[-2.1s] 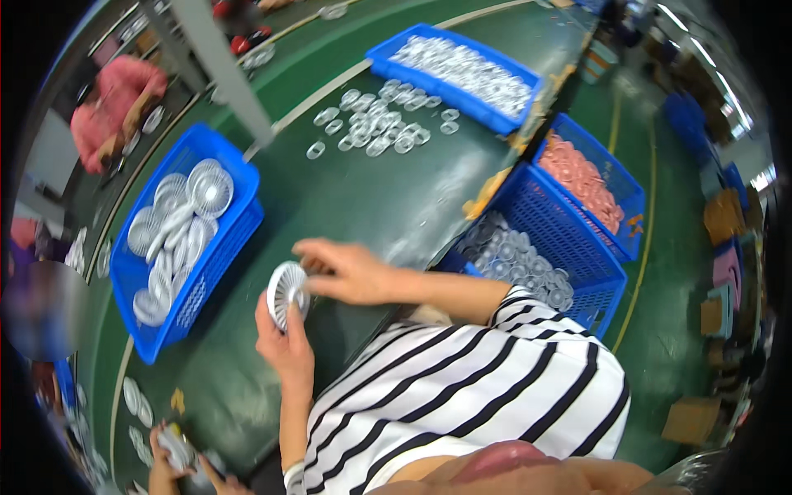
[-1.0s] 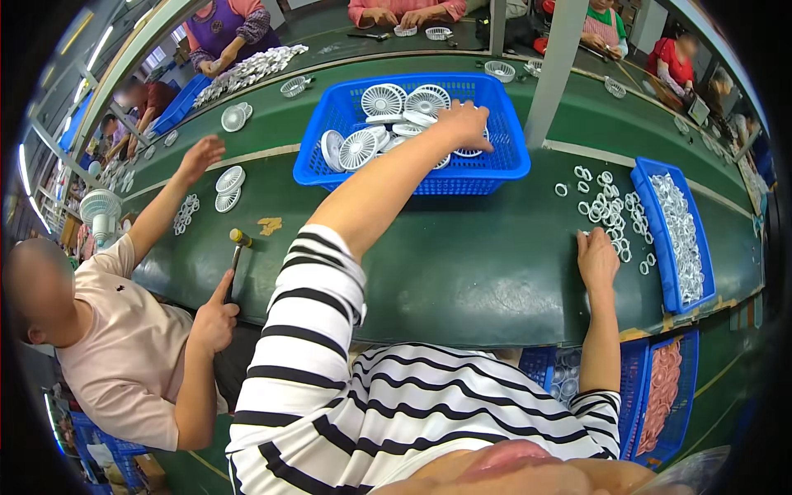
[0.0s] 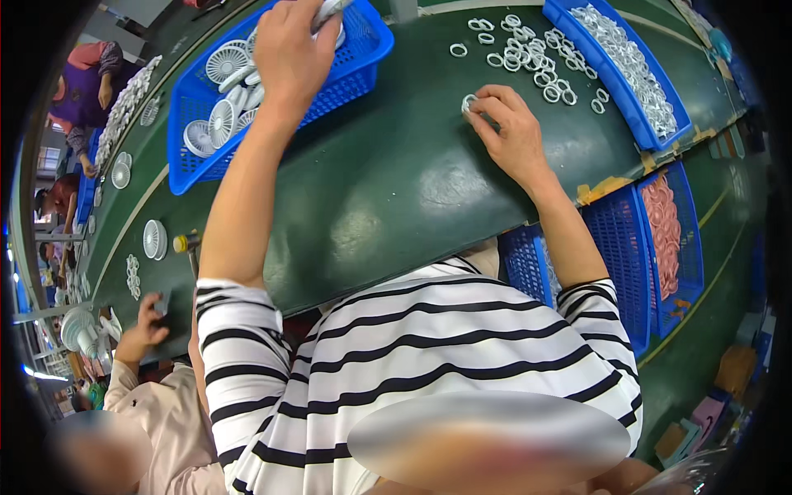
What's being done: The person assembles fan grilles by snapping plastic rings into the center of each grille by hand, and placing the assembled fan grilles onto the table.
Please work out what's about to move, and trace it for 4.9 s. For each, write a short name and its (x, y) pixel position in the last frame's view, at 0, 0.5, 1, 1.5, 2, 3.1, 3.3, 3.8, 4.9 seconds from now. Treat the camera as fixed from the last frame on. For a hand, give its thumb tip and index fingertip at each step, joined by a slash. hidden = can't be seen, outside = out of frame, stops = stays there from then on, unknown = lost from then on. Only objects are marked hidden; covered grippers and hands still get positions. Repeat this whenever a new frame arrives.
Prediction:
white round fan grille: (328, 12) (342, 154) (343, 171) (337, 175) (350, 183) (312, 201) (251, 217) (228, 224) (228, 224)
white round fan grille: hidden hidden hidden hidden hidden hidden (218, 128) (224, 121) (338, 168)
small white plastic ring: (470, 105) (450, 129) (433, 156) (398, 158) (354, 182) hidden hidden hidden hidden
small white plastic ring: hidden (454, 117) (457, 124) (457, 124) (457, 124) (457, 124) (462, 133) (458, 131) (348, 173)
left hand: (336, 20)/(322, 11) (344, 173)/(329, 172) (325, 171)/(327, 167) (314, 175)/(320, 168) (328, 183)/(335, 174) (316, 202)/(301, 179) (264, 223)/(240, 208) (230, 130)/(211, 113) (291, 163)/(316, 166)
right hand: (476, 116)/(481, 112) (460, 129)/(462, 122) (442, 168)/(445, 160) (408, 170)/(402, 158) (361, 192)/(362, 185) (410, 154)/(407, 134) (464, 137)/(474, 134) (459, 137)/(468, 135) (364, 186)/(353, 184)

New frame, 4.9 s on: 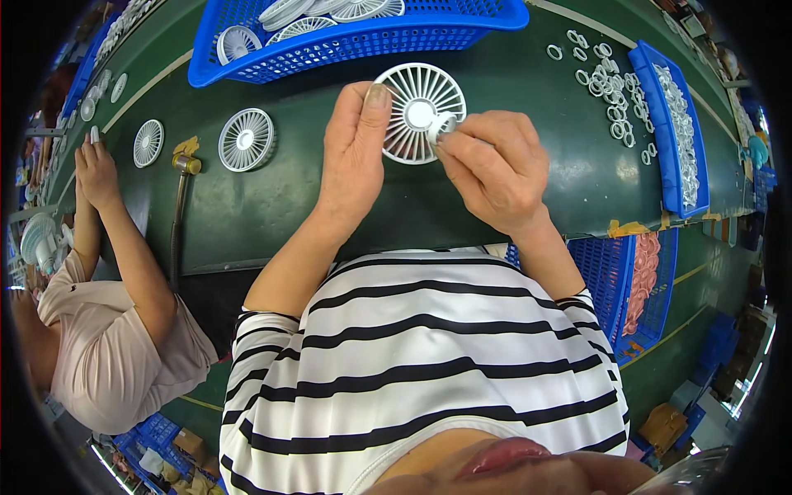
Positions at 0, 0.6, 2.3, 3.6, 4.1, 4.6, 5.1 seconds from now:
white round fan grille: (418, 114) (410, 107) (299, 132) stops
white round fan grille: hidden hidden (207, 21) (391, 120) (397, 131) (400, 139) (392, 139)
small white plastic ring: (442, 126) (421, 115) hidden hidden hidden hidden hidden
small white plastic ring: hidden hidden (545, 66) (472, 101) (461, 122) (422, 136) (414, 138)
left hand: (373, 88)/(393, 102) (411, 129)/(391, 100) (202, 30)/(188, 22) (360, 108)/(382, 112) (372, 118)/(390, 119) (384, 123)/(396, 116) (394, 127)/(389, 109)
right hand: (447, 146)/(450, 141) (430, 139)/(428, 120) (543, 69)/(550, 69) (483, 120)/(476, 110) (470, 139)/(469, 127) (437, 151)/(435, 145) (431, 155)/(425, 146)

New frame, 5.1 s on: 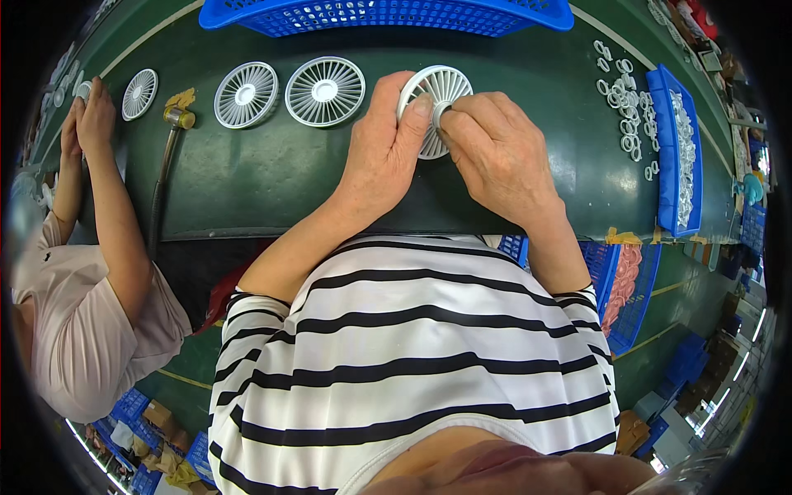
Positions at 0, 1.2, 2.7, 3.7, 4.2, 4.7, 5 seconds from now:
white round fan grille: (434, 111) (384, 93) (351, 91) stops
white round fan grille: hidden hidden (442, 67) (434, 113) (446, 116) (454, 118) (447, 116)
small white plastic ring: hidden (601, 87) (517, 103) (543, 106) (537, 109) (469, 118) (459, 115)
left hand: (427, 100)/(419, 82) (393, 118)/(408, 86) (466, 63)/(449, 46) (432, 86)/(438, 94) (439, 86)/(449, 100) (449, 96)/(450, 97) (446, 105)/(441, 95)
right hand: (456, 136)/(453, 126) (592, 87)/(603, 88) (515, 118)/(531, 113) (550, 119)/(540, 110) (544, 122)/(538, 115) (465, 129)/(479, 131) (456, 125)/(467, 128)

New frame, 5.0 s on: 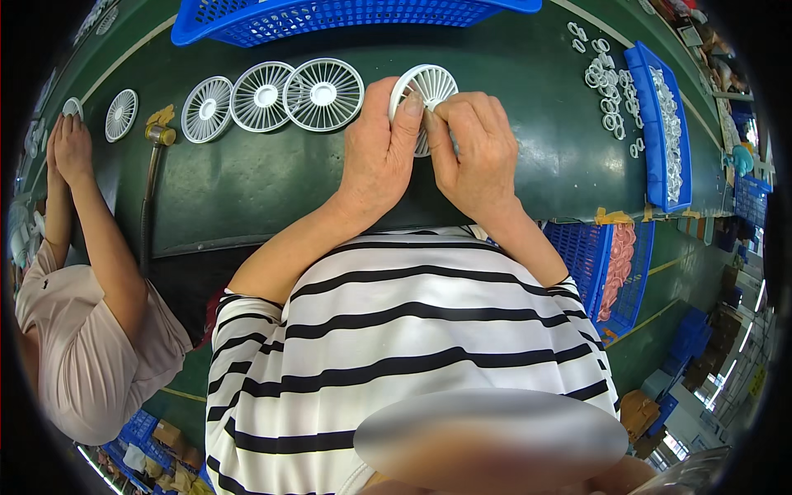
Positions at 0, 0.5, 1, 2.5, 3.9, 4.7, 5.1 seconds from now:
white round fan grille: (423, 110) (425, 110) (442, 158) (460, 127) (297, 96) stops
white round fan grille: hidden hidden hidden hidden outside (492, 85) (473, 88)
small white plastic ring: hidden hidden hidden hidden (559, 109) (513, 112) (475, 93)
left hand: (417, 98)/(413, 89) (411, 97)/(412, 85) (450, 143)/(448, 131) (445, 149)/(445, 145) outside (444, 70)/(456, 53) (458, 109)/(448, 81)
right hand: (430, 117)/(440, 119) (431, 117)/(442, 110) (441, 178)/(455, 141) (496, 140)/(509, 135) (558, 116)/(563, 119) (506, 125)/(526, 119) (473, 114)/(486, 111)

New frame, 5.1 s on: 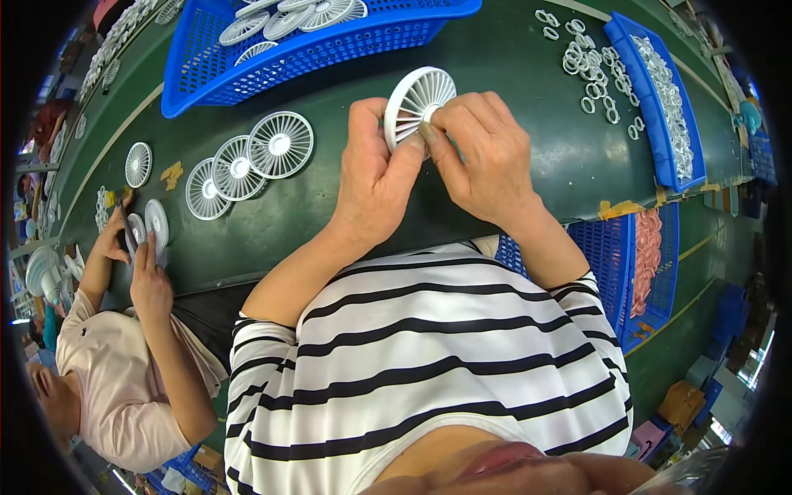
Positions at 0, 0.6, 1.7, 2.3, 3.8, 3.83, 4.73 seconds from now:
white round fan grille: (420, 111) (450, 187) (259, 139) (253, 134) stops
white round fan grille: hidden hidden hidden (255, 52) (433, 114) (432, 116) (444, 152)
small white plastic ring: hidden hidden (550, 108) (540, 115) (443, 115) (446, 117) hidden
left hand: (413, 134)/(401, 108) (445, 181)/(444, 136) (282, 137)/(272, 121) (285, 36)/(268, 25) (428, 142)/(414, 110) (431, 142)/(416, 106) (448, 165)/(439, 121)
right hand: (433, 134)/(442, 129) (460, 190)/(443, 169) (558, 104)/(561, 107) (533, 121)/(544, 123) (439, 131)/(452, 123) (440, 129)/(454, 120) (455, 153)/(453, 112)

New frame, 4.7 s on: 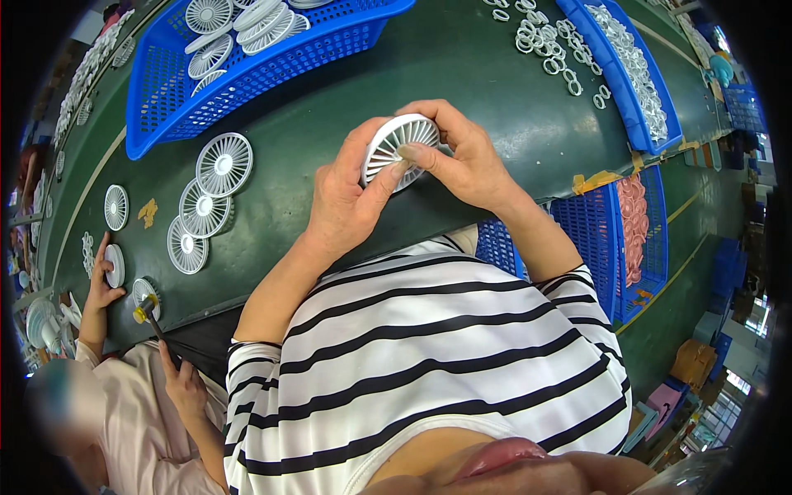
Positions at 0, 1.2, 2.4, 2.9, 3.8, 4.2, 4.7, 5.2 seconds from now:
white round fan grille: (401, 152) (257, 155) (257, 155) (257, 155) (257, 155) (257, 155) hidden hidden
white round fan grille: hidden hidden (312, 139) (280, 157) (408, 180) (337, 113) (264, 150) (270, 149)
small white plastic ring: hidden (526, 79) (376, 135) (347, 121) hidden hidden hidden hidden
left hand: (403, 165)/(388, 123) (234, 81)/(224, 75) (312, 113)/(330, 104) (321, 135)/(318, 112) (376, 173)/(353, 138) (305, 143)/(309, 115) (297, 144)/(282, 117) (478, 177)/(492, 166)
right hand: (407, 151)/(401, 111) (523, 78)/(535, 83) (381, 151)/(391, 141) (348, 134)/(358, 124) (390, 164)/(384, 121) (577, 64)/(587, 51) (605, 84)/(625, 75) (618, 79)/(622, 73)

